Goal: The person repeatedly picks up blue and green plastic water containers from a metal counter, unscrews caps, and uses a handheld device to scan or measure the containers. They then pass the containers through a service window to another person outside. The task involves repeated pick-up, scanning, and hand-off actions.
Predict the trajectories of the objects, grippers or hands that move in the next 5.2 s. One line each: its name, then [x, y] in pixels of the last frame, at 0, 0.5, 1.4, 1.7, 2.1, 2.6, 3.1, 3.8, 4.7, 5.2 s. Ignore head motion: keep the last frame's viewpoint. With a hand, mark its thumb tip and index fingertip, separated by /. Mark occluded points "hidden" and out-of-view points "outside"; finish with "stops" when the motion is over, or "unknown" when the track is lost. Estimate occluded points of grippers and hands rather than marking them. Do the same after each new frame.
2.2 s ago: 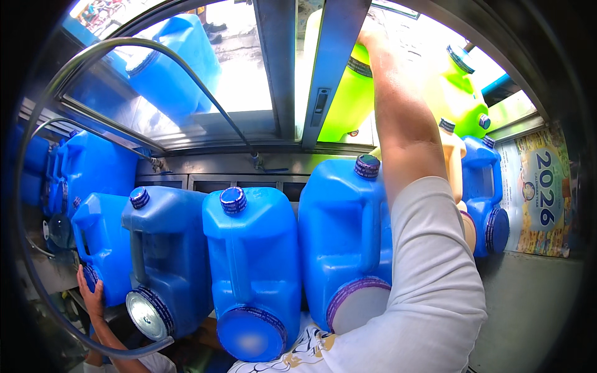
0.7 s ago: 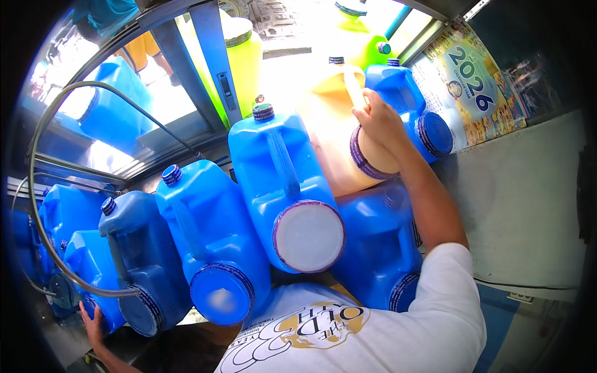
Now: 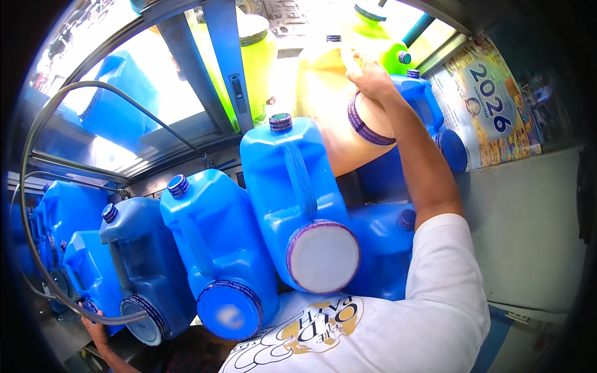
pale orange container: [341, 107] [327, 82] [300, 83] [278, 71] [297, 77] [291, 74] [265, 64] [257, 55] stops
blue container with blue lid: [382, 252] [382, 252] [382, 252] [382, 252] [382, 252] [382, 252] [382, 252] [382, 252] [380, 231] [358, 145]
left hand: [97, 313]/[79, 304] [96, 310]/[80, 307] [96, 318]/[82, 314] [96, 312]/[81, 310] [95, 311]/[82, 310] [95, 318]/[82, 314] [98, 317]/[82, 313] [93, 302]/[76, 294] [95, 299]/[77, 288] [97, 308]/[81, 310]
right hand: [350, 69]/[347, 52] [326, 54]/[343, 38] [298, 35]/[305, 24] [267, 29]/[278, 19] [318, 71]/[336, 43] [317, 69]/[328, 33] [261, 48]/[283, 14] [421, 199]/[427, 174] [400, 211]/[413, 187] [358, 99]/[369, 83]

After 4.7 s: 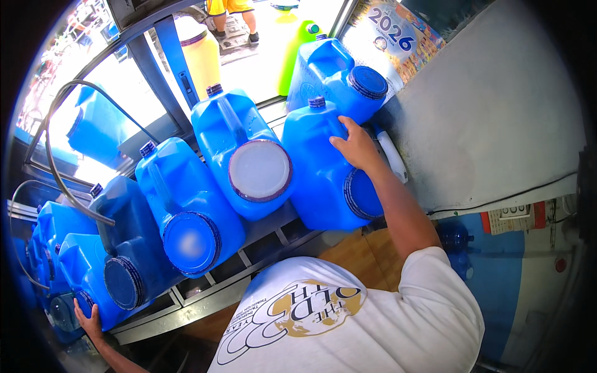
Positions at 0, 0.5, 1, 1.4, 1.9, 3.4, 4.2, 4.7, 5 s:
blue container with blue lid: [328, 168] [288, 102] [251, 64] [248, 51] stops
left hand: [91, 306]/[74, 298] [94, 316]/[80, 323] [97, 325]/[86, 334] [96, 325]/[86, 334] [98, 315]/[80, 308] [102, 312]/[76, 286] [100, 308]/[76, 286] [101, 310]/[75, 289] [100, 303]/[75, 289]
right hand: [333, 137]/[341, 117] [278, 69]/[287, 56] [237, 29]/[244, 18] [242, 23]/[254, 11] [293, 156]/[291, 146] [282, 135]/[286, 126] [279, 137]/[283, 130] [281, 136]/[285, 129] [285, 135]/[287, 128]

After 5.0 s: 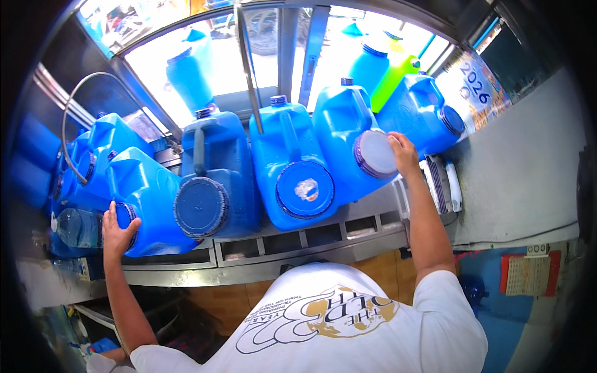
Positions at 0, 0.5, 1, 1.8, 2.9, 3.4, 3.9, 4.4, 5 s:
blue container with blue lid: [366, 65] [366, 65] [366, 65] [350, 67] [321, 58] [318, 54] stops
blue container with blue lid: [420, 114] [420, 114] [420, 114] [420, 114] [420, 114] [420, 114] [415, 119] [412, 117] [370, 89]
left hand: [136, 227]/[111, 201] [137, 228]/[114, 199] [315, 189]/[297, 154] [309, 142]/[290, 111] [312, 142]/[289, 112] [303, 141]/[287, 109] [295, 138]/[280, 108] [295, 140]/[282, 108] [296, 145]/[287, 108]
right hand: [390, 138]/[390, 134] [389, 137]/[387, 135] [393, 77]/[393, 75] [353, 28]/[357, 21] [327, 55]/[328, 37] [318, 47]/[324, 36] [417, 79]/[428, 77] [413, 90]/[415, 76] [365, 52]/[372, 46]

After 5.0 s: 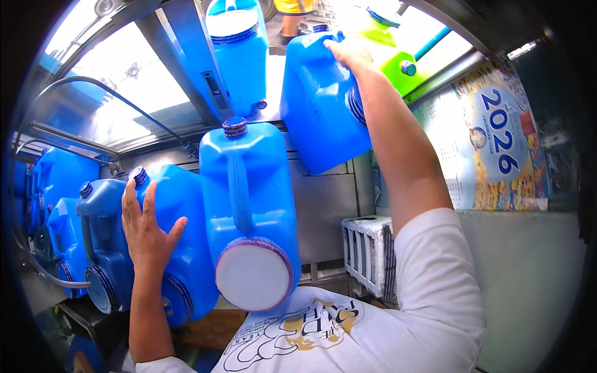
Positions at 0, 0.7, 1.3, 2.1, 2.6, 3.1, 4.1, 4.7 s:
lime green container with teal lid: [384, 56] [384, 56] [376, 98] outside outside [172, 313] [145, 295] [145, 295]
blue container with blue lid: [326, 101] [307, 56] [295, 56] stops
left hand: [175, 222]/[152, 183] [173, 224]/[151, 185] [177, 207]/[151, 175] outside outside [173, 306]/[177, 302] [186, 308]/[183, 301] [276, 313]/[218, 282]
right hand: [326, 42]/[342, 32] [335, 47]/[350, 17] [376, 96]/[391, 94] outside outside/[235, 372] [255, 343]/[253, 329] [273, 320]/[278, 306] [332, 196]/[335, 181]

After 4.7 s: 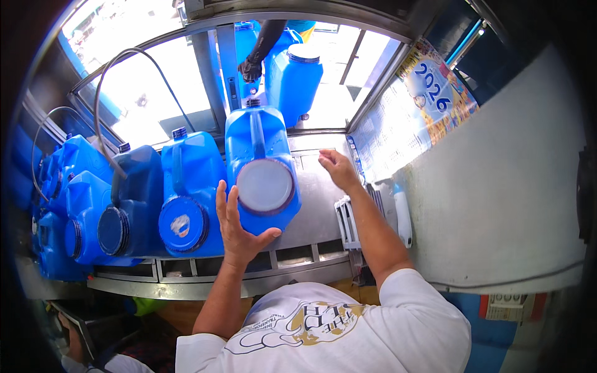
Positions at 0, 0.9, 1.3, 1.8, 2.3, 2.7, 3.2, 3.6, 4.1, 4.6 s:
blue container with blue lid: [295, 82] [289, 78] [274, 84] [268, 74] [255, 77] [251, 77] stops
blue container with white lid: [261, 168] [261, 168] [261, 168] [261, 168] [261, 168] [261, 168] [261, 168] [260, 166] [273, 168] [309, 124]
left hand: [282, 232]/[237, 189] [270, 227]/[243, 198] [269, 229]/[242, 196] [267, 229]/[240, 200] [266, 227]/[240, 199] [267, 228]/[238, 195] [273, 231]/[237, 194] [271, 226]/[234, 184] [236, 194]/[229, 161] [290, 118]/[283, 112]
right hand: [320, 158]/[321, 151] [290, 47]/[295, 38] [270, 51]/[273, 44] [262, 65]/[267, 47] [241, 67]/[254, 50] [225, 64]/[243, 49] [229, 70]/[238, 50] [244, 92]/[242, 97] [288, 100]/[290, 103] [309, 107]/[320, 94]

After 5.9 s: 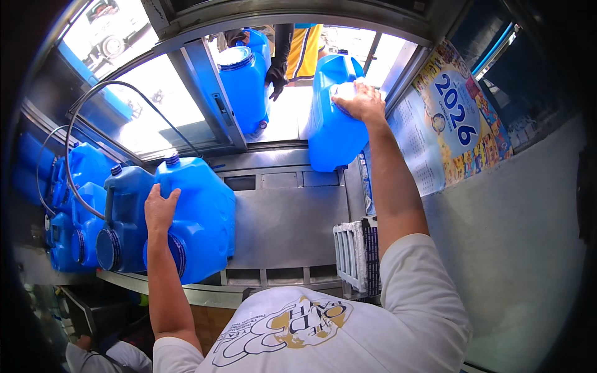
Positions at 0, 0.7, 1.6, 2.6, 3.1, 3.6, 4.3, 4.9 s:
blue container with white lid: [338, 114] [339, 106] [349, 84] [354, 83] [341, 78] [348, 78] stops
blue container with torn sticker on lid: [191, 219] [243, 172] [294, 88] [308, 78] [293, 76] stops
dark grey-blue container: [126, 219] [126, 219] [126, 219] [126, 219] [126, 219] [145, 217] [205, 205] [295, 175]
left hand: [177, 189]/[162, 186] [255, 138]/[243, 139] [286, 125]/[266, 81] [317, 81]/[293, 54] [212, 160]/[192, 135] [121, 194]/[114, 201] [219, 199]/[212, 190] [316, 121]/[316, 132]
right hand: [333, 99]/[360, 81] [338, 97]/[358, 82] [352, 68]/[367, 56] [352, 62]/[366, 47] [351, 65]/[370, 51] [307, 153]/[318, 138] [288, 192]/[295, 181] [308, 231]/[325, 202]

